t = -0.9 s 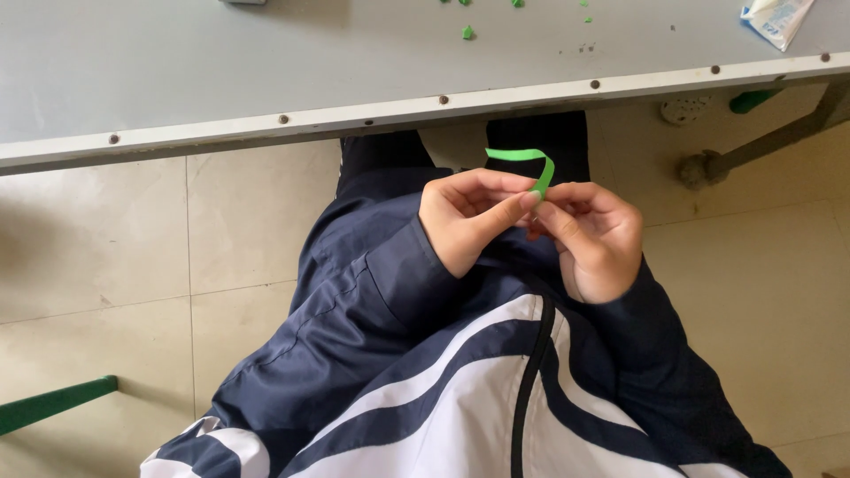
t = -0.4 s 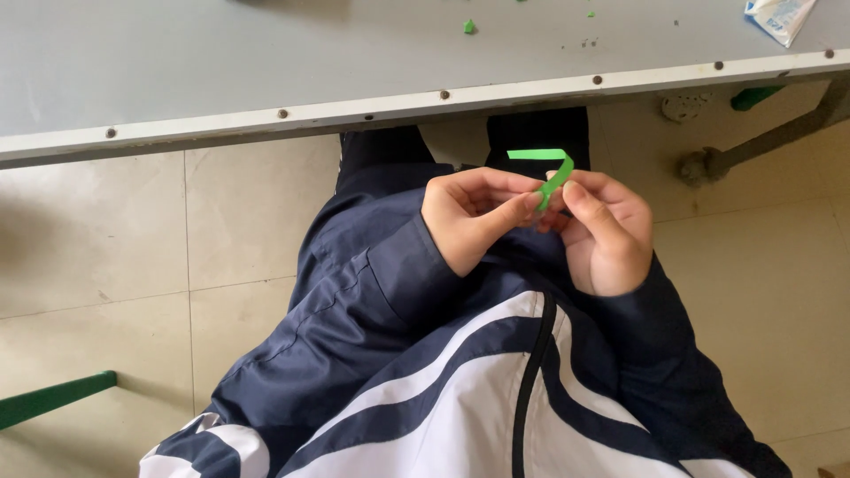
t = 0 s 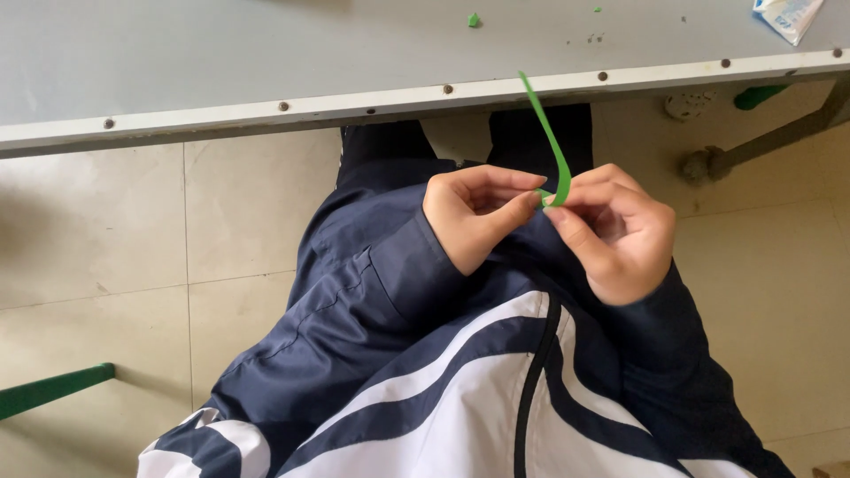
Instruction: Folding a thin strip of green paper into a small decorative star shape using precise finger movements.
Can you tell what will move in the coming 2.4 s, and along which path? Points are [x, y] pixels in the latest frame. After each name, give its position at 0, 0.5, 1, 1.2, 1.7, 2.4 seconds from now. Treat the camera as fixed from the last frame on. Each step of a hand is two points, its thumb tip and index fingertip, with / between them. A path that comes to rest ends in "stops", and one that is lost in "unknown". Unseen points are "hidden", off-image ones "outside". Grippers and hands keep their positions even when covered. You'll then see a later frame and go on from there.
green paper strip: [558, 157] [556, 158] [490, 255] [505, 255] [525, 231] [568, 261]
left hand: [542, 196]/[539, 177] [535, 192]/[536, 175] [530, 180]/[524, 168] [541, 165]/[533, 149] [560, 137]/[547, 122] [534, 149]/[534, 134]
right hand: [547, 207]/[556, 198] [539, 208]/[547, 207] [566, 215]/[543, 225] [559, 194]/[557, 174] [547, 158]/[561, 145] [554, 160]/[552, 166]

